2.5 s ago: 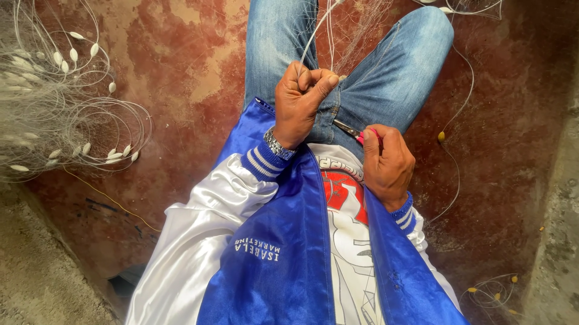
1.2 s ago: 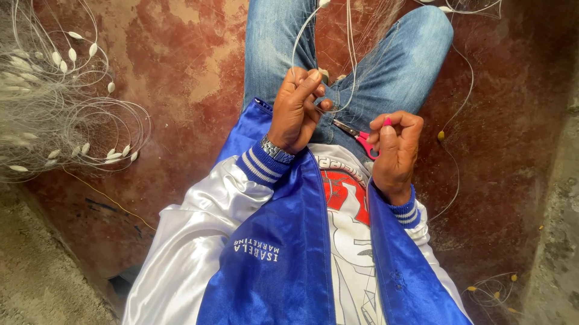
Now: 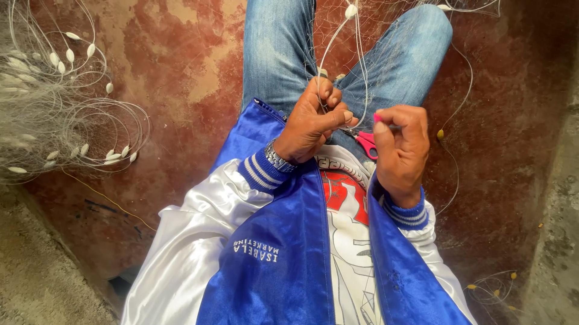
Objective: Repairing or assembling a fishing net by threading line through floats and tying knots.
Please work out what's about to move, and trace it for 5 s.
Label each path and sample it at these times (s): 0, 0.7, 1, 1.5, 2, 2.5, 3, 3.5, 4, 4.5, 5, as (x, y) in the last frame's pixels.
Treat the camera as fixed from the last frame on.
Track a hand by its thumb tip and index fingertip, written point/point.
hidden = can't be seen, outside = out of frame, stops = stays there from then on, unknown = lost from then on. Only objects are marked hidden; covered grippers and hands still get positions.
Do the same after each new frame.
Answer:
pink netting needle: (378, 119) (365, 123) (366, 139) (397, 179) (497, 212) (413, 141) (393, 148) (380, 139) (390, 151) (382, 141) (378, 139)
fishing net with white float line: (346, 61) (345, 63) (349, 62) (347, 62) (359, 66) (352, 63) (357, 63) (355, 61) (365, 58) (342, 49) (335, 47)
left hand: (351, 114)/(327, 96) (350, 114)/(327, 97) (359, 121)/(336, 101) (348, 104)/(332, 97) (332, 90)/(345, 86) (346, 90)/(349, 90) (359, 90)/(367, 85) (355, 79)/(355, 85) (375, 82)/(379, 86) (305, 78)/(316, 87) (308, 81)/(299, 77)
right hand: (380, 122)/(381, 116) (365, 123)/(371, 112) (356, 138)/(355, 114) (393, 224)/(382, 198) (507, 238)/(512, 226) (399, 139)/(397, 119) (377, 137)/(376, 122) (361, 135)/(358, 130) (372, 146)/(368, 141) (368, 136)/(363, 134) (362, 131)/(362, 128)

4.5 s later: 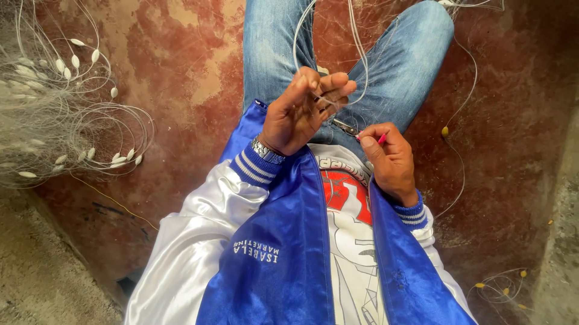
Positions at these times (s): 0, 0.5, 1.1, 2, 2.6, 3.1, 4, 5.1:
pink netting needle: (382, 140) (379, 138) (370, 134) (385, 149) (420, 130) (422, 127) (424, 130) (354, 95)
fishing net with white float line: (339, 50) (332, 48) (328, 51) (325, 57) (317, 59) (320, 62) (323, 60) (320, 56)
left hand: (303, 79)/(314, 88) (306, 82)/(297, 79) (313, 91)/(292, 79) (315, 122)/(300, 98) (318, 132)/(311, 116) (324, 137)/(318, 122) (331, 129)/(319, 118) (333, 117)/(303, 103)
right hand: (367, 136)/(363, 134) (362, 131)/(361, 128) (358, 126)/(361, 124) (368, 146)/(368, 144) (399, 127)/(385, 125) (394, 127)/(380, 120) (393, 127)/(382, 124) (361, 91)/(353, 85)

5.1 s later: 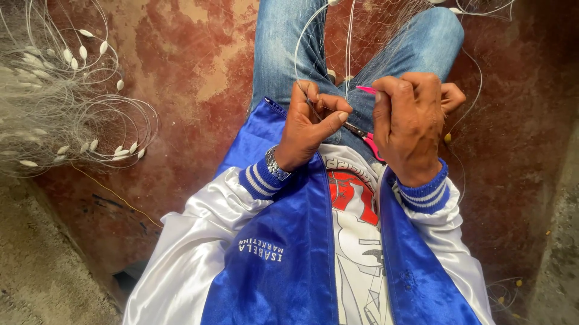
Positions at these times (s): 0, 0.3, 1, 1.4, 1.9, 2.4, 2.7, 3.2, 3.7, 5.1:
pink netting needle: (373, 91) (363, 107) (312, 182) (370, 139) (370, 120) (350, 179) (401, 137) (356, 152) (387, 167) (431, 151)
fishing net with white float line: (338, 52) (338, 53) (346, 57) (346, 57) (349, 59) stops
left hand: (348, 114)/(318, 99) (348, 116)/(321, 99) (351, 116)/(329, 100) (349, 112)/(328, 97) (355, 119)/(333, 103) (349, 112)/(331, 103) (345, 110)/(330, 99) (349, 111)/(330, 100) (353, 115)/(330, 101) (356, 122)/(335, 107)
right hand: (380, 87)/(373, 82) (366, 105)/(363, 93) (306, 192)/(297, 190) (380, 134)/(369, 132) (366, 119)/(379, 105) (348, 179)/(345, 176) (408, 138)/(402, 128) (347, 156)/(342, 147) (368, 172)/(362, 163) (407, 158)/(402, 149)

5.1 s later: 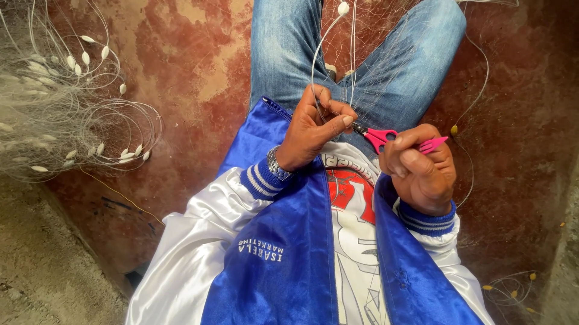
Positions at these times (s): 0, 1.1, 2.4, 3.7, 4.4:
pink netting needle: (427, 147) (351, 135) (359, 120) (395, 126) (399, 125)
left hand: (351, 120)/(329, 105) (345, 107)/(325, 99) (348, 115)/(329, 106) (354, 118)/(327, 101) (357, 125)/(331, 106)
right hand: (402, 155)/(397, 147) (352, 140)/(346, 133) (347, 127)/(339, 121) (377, 129)/(365, 128) (380, 128)/(368, 127)

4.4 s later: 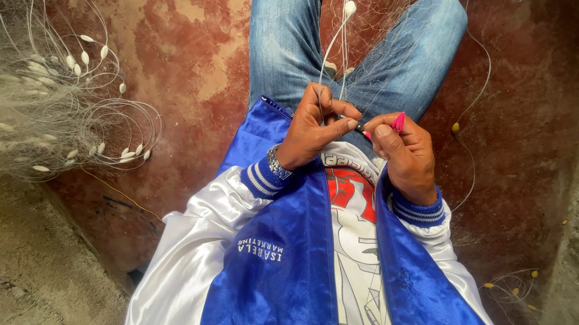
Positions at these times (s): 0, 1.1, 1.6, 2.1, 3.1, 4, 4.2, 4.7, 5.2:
pink netting needle: (398, 124) (367, 119) (350, 125) (348, 127) (351, 137) (350, 137) (350, 137) (344, 134) (317, 141)
pink-handled scissors: (366, 135) (366, 135) (366, 135) (371, 125) (381, 107) (374, 107) (373, 106) (386, 113) (370, 120)
left hand: (356, 125)/(330, 105) (343, 109)/(322, 100) (334, 98)/(316, 94) (329, 95)/(311, 89) (348, 119)/(327, 107) (348, 121)/(327, 111) (347, 118)/(325, 108) (340, 109)/(319, 100) (328, 96)/(318, 91)
right hand: (380, 127)/(368, 126) (367, 125)/(371, 116) (384, 123)/(384, 113) (367, 132)/(371, 127) (370, 102)/(375, 99) (369, 99)/(367, 94) (370, 99)/(368, 94) (374, 103)/(376, 101) (363, 111)/(365, 109)

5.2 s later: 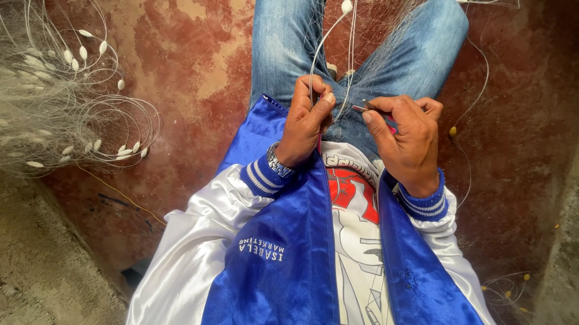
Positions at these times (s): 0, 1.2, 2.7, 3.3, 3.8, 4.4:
pink netting needle: (319, 140) (322, 125) (320, 127) (315, 115) (316, 116) (313, 106)
pink-handled scissors: (379, 116) (370, 120) (379, 114) (370, 115) (366, 112) (357, 120)
fishing net with white float line: (342, 54) (340, 54) (338, 52) (338, 53) (337, 53) (329, 37)
left hand: (331, 95)/(322, 89) (342, 101)/(328, 94) (332, 93)/(319, 88) (340, 101)/(325, 94) (341, 104)/(325, 97) (302, 56)/(287, 57)
right hand: (367, 110)/(369, 108) (353, 114)/(356, 111) (362, 109)/(365, 105) (353, 107)/(356, 98) (357, 107)/(352, 104) (359, 127)/(358, 122)

